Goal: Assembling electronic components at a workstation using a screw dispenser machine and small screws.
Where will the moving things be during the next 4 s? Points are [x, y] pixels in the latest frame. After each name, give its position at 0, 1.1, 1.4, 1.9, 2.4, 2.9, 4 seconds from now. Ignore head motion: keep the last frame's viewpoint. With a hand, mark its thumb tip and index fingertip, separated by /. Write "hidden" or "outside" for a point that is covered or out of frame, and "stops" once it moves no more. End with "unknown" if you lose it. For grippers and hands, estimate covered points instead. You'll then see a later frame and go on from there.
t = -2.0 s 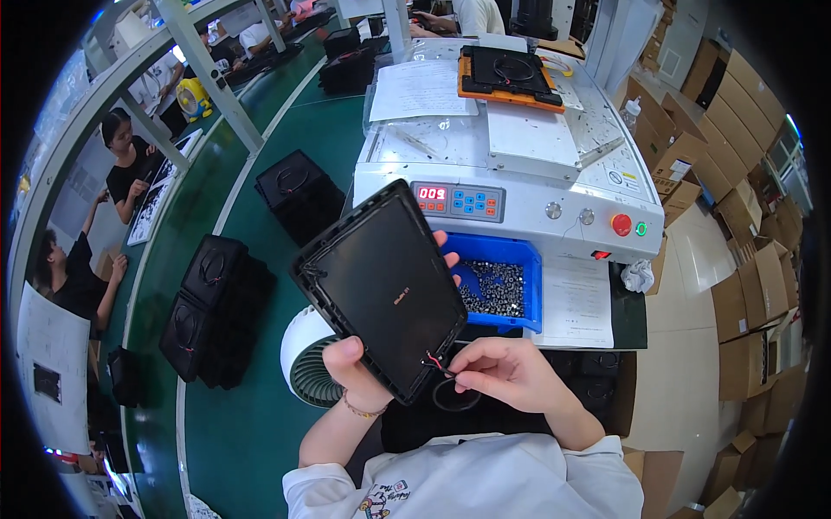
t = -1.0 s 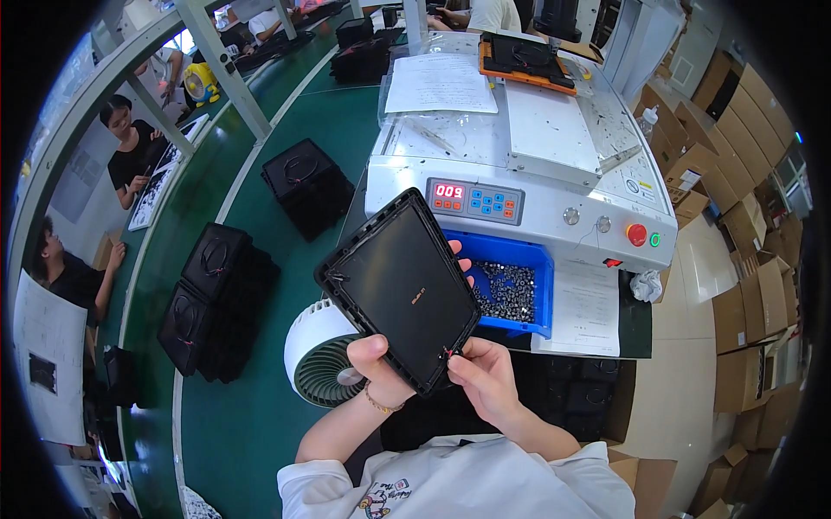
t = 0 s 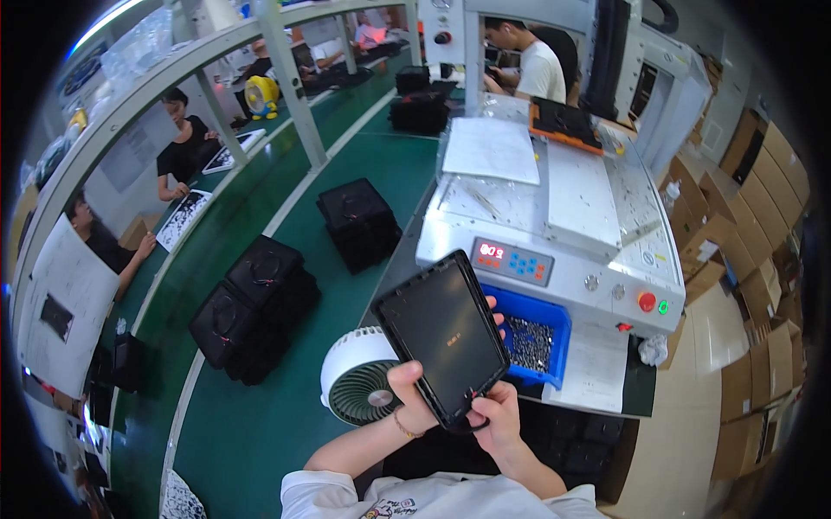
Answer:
black plastic panel with cable: [443, 337] [244, 518] [244, 518] [244, 518] [244, 518] hidden hidden
black plastic panel with cable: [352, 204] [352, 204] [352, 204] [352, 204] [359, 204] [353, 200] [434, 290]
left hand: [418, 361]/[474, 294] outside/[236, 518] [187, 496]/[207, 498] [332, 234]/[326, 236] [334, 218]/[329, 226] [331, 208]/[333, 207] [435, 325]/[419, 282]
right hand: [470, 402]/[474, 398] [577, 355]/[562, 371] [534, 355]/[528, 350] [496, 360]/[505, 359] [497, 358]/[506, 360] [514, 351]/[511, 349] [555, 326]/[564, 307]

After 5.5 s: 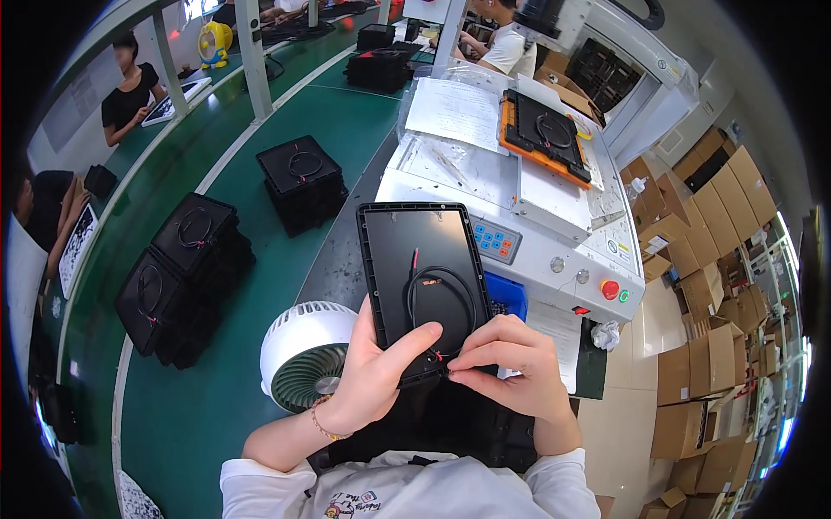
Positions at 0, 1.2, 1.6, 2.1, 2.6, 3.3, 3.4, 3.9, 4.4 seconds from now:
black plastic panel with cable: [548, 132] [548, 132] [548, 132] [548, 132] [554, 151] [494, 119] [459, 128] [424, 213] [535, 335]
black plastic panel with cable: [423, 288] [417, 288] [410, 278] [426, 245] [655, 233] [574, 153] [552, 149] [541, 145] [563, 156]
left hand: [433, 328]/[416, 280] [428, 325]/[415, 284] [414, 313]/[403, 275] [431, 300]/[425, 235] [580, 154]/[513, 130] [540, 137]/[444, 91] [502, 146]/[403, 102] [459, 238]/[363, 155] [515, 401]/[479, 237]
right hand: [454, 376]/[456, 363] [454, 373]/[460, 362] [449, 370]/[466, 333] [437, 355]/[500, 187] [638, 273]/[680, 216] [553, 172]/[598, 136] [527, 158]/[577, 127] [501, 138]/[556, 126] [617, 239]/[619, 219]

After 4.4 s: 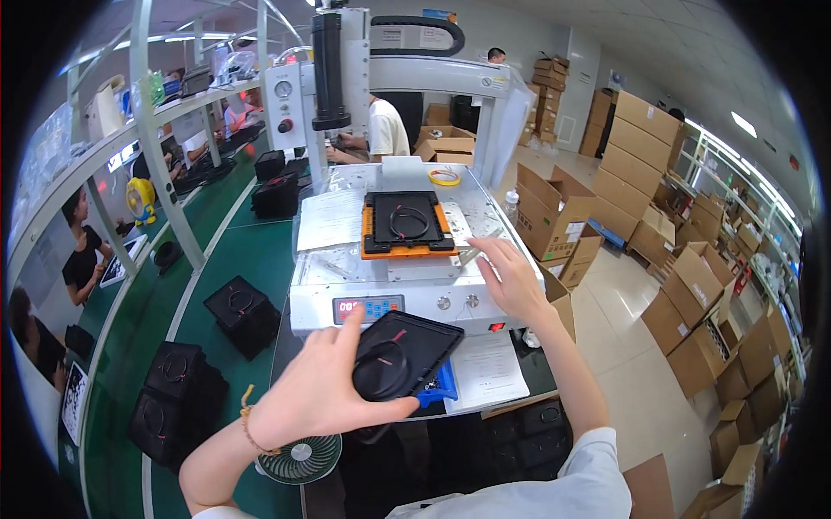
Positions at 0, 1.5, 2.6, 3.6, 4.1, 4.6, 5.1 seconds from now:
black plastic panel with cable: [397, 357] [394, 396] [429, 403] [448, 416] [453, 408] [444, 406] [354, 358]
black plastic panel with cable: [406, 221] [404, 224] [398, 199] stops
left hand: [409, 408]/[348, 311] [406, 456]/[345, 358] [423, 465]/[380, 363] [431, 461]/[401, 375] [363, 382]/[464, 396] [378, 383]/[460, 392] [323, 374]/[372, 328]
right hand: [480, 258]/[474, 241] [395, 197]/[395, 192] [533, 309]/[530, 286] [472, 377]/[442, 374] [504, 353]/[473, 348] [465, 403]/[464, 393] [492, 493]/[483, 469]

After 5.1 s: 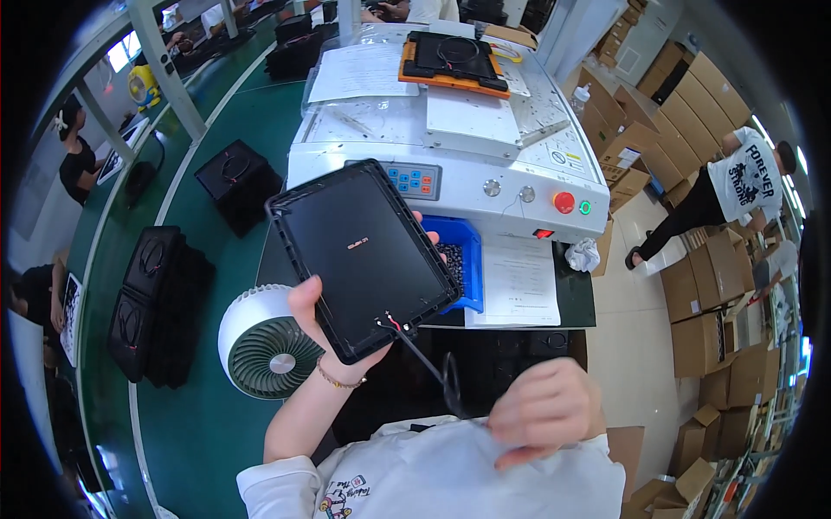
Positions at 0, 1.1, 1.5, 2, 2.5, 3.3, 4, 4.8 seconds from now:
black plastic panel with cable: [362, 257] [365, 284] [370, 285] [205, 392] outside outside hidden hidden
black plastic panel with cable: [231, 170] [231, 170] [231, 170] [231, 170] [231, 170] [226, 173] [213, 189] [294, 239]
left hand: [315, 272]/[395, 206] [328, 307]/[402, 237] [325, 304]/[408, 238] [193, 362]/[263, 299] outside [221, 196]/[214, 207] [185, 232]/[192, 225] [247, 330]/[254, 243]
right hand: [509, 459]/[508, 427] [421, 361]/[419, 351] [422, 356]/[420, 341] [495, 361]/[447, 321] [535, 267]/[511, 285] [435, 279]/[427, 282] [413, 257]/[402, 242] [467, 277]/[444, 251]

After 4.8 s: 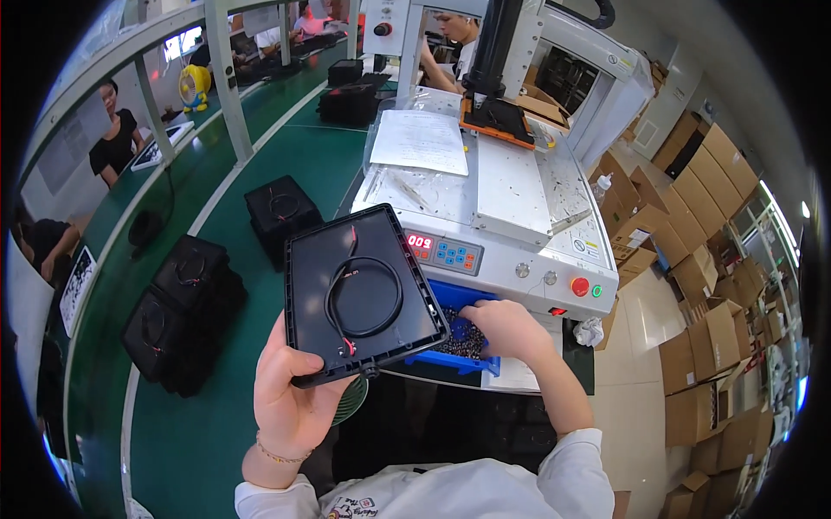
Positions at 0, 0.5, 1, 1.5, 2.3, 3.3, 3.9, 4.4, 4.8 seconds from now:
black plastic panel with cable: [497, 117] [497, 117] [497, 117] [497, 117] [497, 117] [497, 117] [497, 117] [497, 117] [506, 165]
black plastic panel with cable: [361, 293] [357, 279] [366, 289] [398, 308] [402, 310] [406, 317] [388, 300] [530, 226] [629, 260]
small metal nut: hidden hidden hidden [504, 350] [434, 389] [440, 393] hidden hidden hidden
left hand: [313, 365]/[325, 289] [325, 350]/[322, 276] [355, 321]/[327, 269] [393, 336]/[365, 279] [402, 339]/[378, 290] [406, 339]/[386, 297] [389, 328]/[367, 282] [422, 163]/[429, 167] [540, 176]/[468, 127]
right hand: [487, 344]/[469, 319] [448, 345]/[434, 332] [472, 316]/[467, 306] [505, 352]/[498, 343] [439, 394]/[438, 380] [438, 393]/[439, 382] [407, 374]/[449, 251] [525, 302]/[568, 192] [613, 302]/[654, 234]

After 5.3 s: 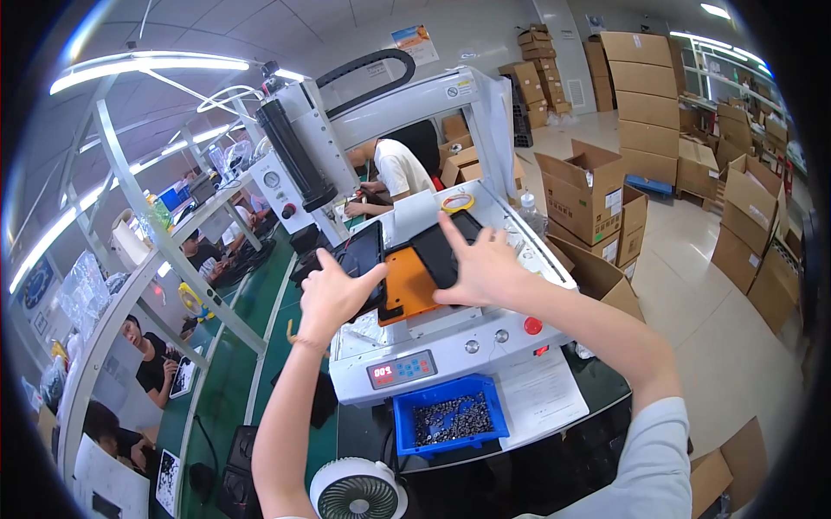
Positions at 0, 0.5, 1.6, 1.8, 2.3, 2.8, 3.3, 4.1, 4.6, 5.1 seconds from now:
black plastic panel with cable: [353, 269] [301, 345] [367, 390] [407, 396] [466, 449] [460, 461] [356, 433] [365, 451] [382, 455] [359, 463]
black plastic panel with cable: [453, 252] [419, 271] [410, 251] stops
left hand: [384, 269]/[317, 252] [332, 361]/[269, 324] [393, 420]/[328, 360] [429, 440]/[365, 367] [374, 430]/[417, 417] [399, 453]/[488, 442] [319, 453]/[371, 402] [324, 470]/[367, 411] [340, 469]/[389, 414] [318, 467]/[370, 421]
right hand: [444, 297]/[451, 213] [389, 285]/[411, 234] [538, 350]/[558, 307] [519, 373]/[525, 331] [529, 387]/[494, 387] [489, 442]/[473, 430] [516, 514]/[517, 505] [443, 487]/[442, 486] [443, 487]/[442, 481] [464, 476]/[452, 464]

